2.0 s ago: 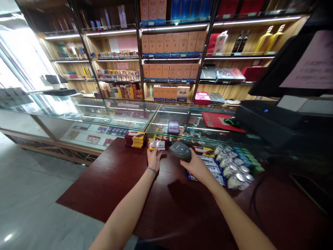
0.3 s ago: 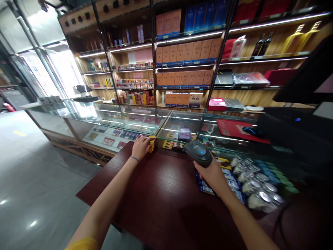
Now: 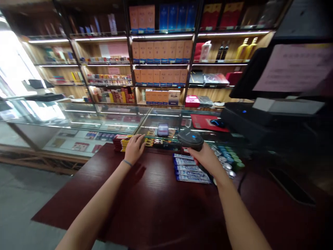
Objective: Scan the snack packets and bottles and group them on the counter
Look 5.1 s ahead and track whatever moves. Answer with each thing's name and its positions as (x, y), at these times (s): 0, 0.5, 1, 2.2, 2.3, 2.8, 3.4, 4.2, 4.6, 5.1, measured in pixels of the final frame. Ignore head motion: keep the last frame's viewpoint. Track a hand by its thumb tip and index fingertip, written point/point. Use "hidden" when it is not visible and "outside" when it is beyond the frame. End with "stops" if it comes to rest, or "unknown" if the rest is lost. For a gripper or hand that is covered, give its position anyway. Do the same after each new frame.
black handheld barcode scanner: (190, 139) (223, 139) (236, 140) (186, 142) (176, 146) (166, 156) (168, 151) (165, 151) (168, 149) (186, 140)
red and yellow snack packet: (193, 151) (193, 151) (196, 151) (146, 147) (144, 148) (144, 147) (141, 143) (127, 138) (128, 137) (125, 136)
left hand: (145, 143)/(145, 135) (186, 150)/(190, 145) (193, 155)/(195, 153) (146, 150)/(142, 148) (145, 150)/(141, 149) (144, 150)/(140, 149) (139, 145)/(137, 145) (124, 143)/(129, 139) (127, 144)/(129, 138) (139, 146)/(138, 137)
right hand: (187, 149)/(188, 143) (220, 150)/(225, 150) (232, 151)/(241, 154) (183, 151)/(185, 145) (175, 155)/(177, 147) (167, 166)/(166, 157) (167, 160)/(169, 153) (163, 160)/(165, 153) (164, 158)/(166, 150) (181, 150)/(182, 146)

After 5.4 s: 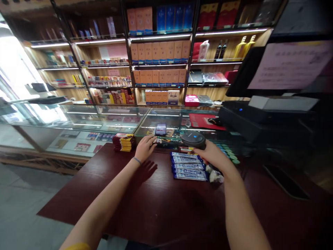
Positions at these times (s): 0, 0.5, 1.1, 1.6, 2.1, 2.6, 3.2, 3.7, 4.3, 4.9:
black handheld barcode scanner: (193, 139) (218, 139) (221, 138) (220, 137) (205, 136) (174, 142) (161, 153) (161, 151) stops
red and yellow snack packet: (186, 149) (186, 149) (192, 150) (191, 150) (166, 148) (143, 147) (140, 147) (140, 146) (125, 135) (126, 135)
left hand: (157, 146)/(157, 138) (187, 149)/(190, 144) (189, 157)/(191, 151) (189, 153)/(189, 152) (166, 150)/(167, 149) (141, 149)/(139, 147) (139, 148)/(138, 146) (138, 148)/(137, 148) (120, 139)/(124, 135) (123, 141)/(127, 136)
right hand: (192, 149)/(191, 143) (216, 150)/(219, 149) (220, 149)/(224, 148) (218, 148)/(223, 146) (202, 146)/(202, 140) (170, 151)/(173, 143) (161, 163)/(160, 153) (161, 160)/(161, 151) (157, 159)/(159, 149) (157, 159)/(159, 149)

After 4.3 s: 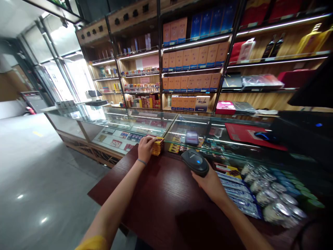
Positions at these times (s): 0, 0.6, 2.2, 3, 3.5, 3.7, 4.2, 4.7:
black handheld barcode scanner: (195, 162) (196, 161) (300, 161) (301, 160) (284, 157) (255, 155) (199, 161) (193, 165)
red and yellow snack packet: (227, 169) (227, 169) (227, 169) (233, 170) (211, 157) (193, 153) (170, 152) (169, 152)
left hand: (153, 143)/(157, 139) (153, 144)/(158, 140) (230, 170)/(232, 168) (230, 174)/(228, 173) (212, 158)/(214, 158) (194, 155)/(189, 150) (169, 155)/(167, 152) (169, 155)/(166, 153)
right hand: (192, 171)/(193, 161) (192, 171)/(193, 160) (290, 175)/(306, 182) (291, 173)/(303, 177) (275, 169)/(285, 173) (249, 167)/(255, 168) (198, 171)/(201, 162) (195, 176)/(194, 165)

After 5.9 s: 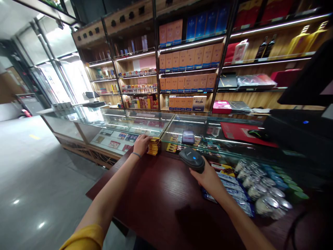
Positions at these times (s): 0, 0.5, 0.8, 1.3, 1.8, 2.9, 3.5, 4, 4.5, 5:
black handheld barcode scanner: (192, 159) (194, 158) (201, 155) (240, 156) (268, 163) (280, 159) (281, 156) (252, 148) (190, 161) (189, 163)
red and yellow snack packet: (223, 167) (223, 167) (223, 167) (223, 167) (223, 167) (227, 170) (221, 161) (181, 152) (162, 152) (163, 151)
left hand: (149, 140)/(153, 139) (152, 145)/(155, 139) (155, 145)/(156, 137) (192, 154)/(195, 149) (225, 168)/(229, 166) (228, 177)/(223, 171) (221, 164)/(223, 163) (180, 154)/(179, 153) (160, 154)/(160, 153) (161, 153)/(160, 153)
right hand: (190, 170)/(192, 161) (191, 168)/(193, 160) (198, 164)/(199, 156) (240, 167)/(237, 160) (266, 175)/(273, 175) (275, 172)/(283, 173) (274, 168)/(282, 169) (243, 158)/(250, 161) (189, 171)/(190, 163) (190, 173)/(190, 164)

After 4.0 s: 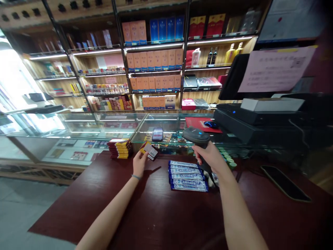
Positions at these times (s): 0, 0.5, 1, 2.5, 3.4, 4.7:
black handheld barcode scanner: (196, 137) (155, 157) (155, 160) (160, 153) (212, 154) (164, 154)
red and yellow snack packet: (149, 151) (133, 154) (133, 153) (121, 141) stops
long blue and white snack packet: hidden hidden hidden (177, 166) (188, 166) (140, 156)
left hand: (148, 152)/(147, 152) (130, 156)/(130, 155) (130, 155)/(130, 155) (119, 149)/(122, 139) (187, 172)/(187, 165) (141, 155)/(140, 155)
right hand: (191, 146)/(196, 147) (155, 167)/(156, 159) (155, 169)/(156, 161) (159, 162)/(161, 153) (211, 165)/(224, 170) (162, 164)/(165, 153)

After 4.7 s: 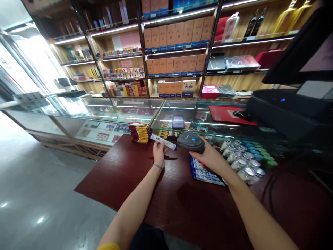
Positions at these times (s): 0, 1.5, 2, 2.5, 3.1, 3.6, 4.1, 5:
black handheld barcode scanner: (191, 142) (193, 142) (193, 142) (197, 140) (230, 137) (260, 147) (258, 138) (180, 150)
long blue and white snack packet: (163, 142) (143, 144) (139, 146) (136, 144) stops
long blue and white snack packet: hidden hidden hidden hidden (209, 155) (215, 158) (205, 148) (157, 145)
left hand: (163, 141)/(161, 141) (140, 145)/(144, 143) (137, 147)/(140, 145) (139, 150)/(138, 143) (159, 150)/(162, 146) (216, 172)/(218, 167) (194, 149)/(196, 147) (160, 145)/(157, 146)
right hand: (189, 152)/(191, 142) (191, 152)/(191, 142) (191, 151)/(192, 141) (193, 149)/(195, 144) (225, 148)/(235, 152) (257, 159)/(265, 164) (251, 151)/(265, 158) (182, 160)/(180, 150)

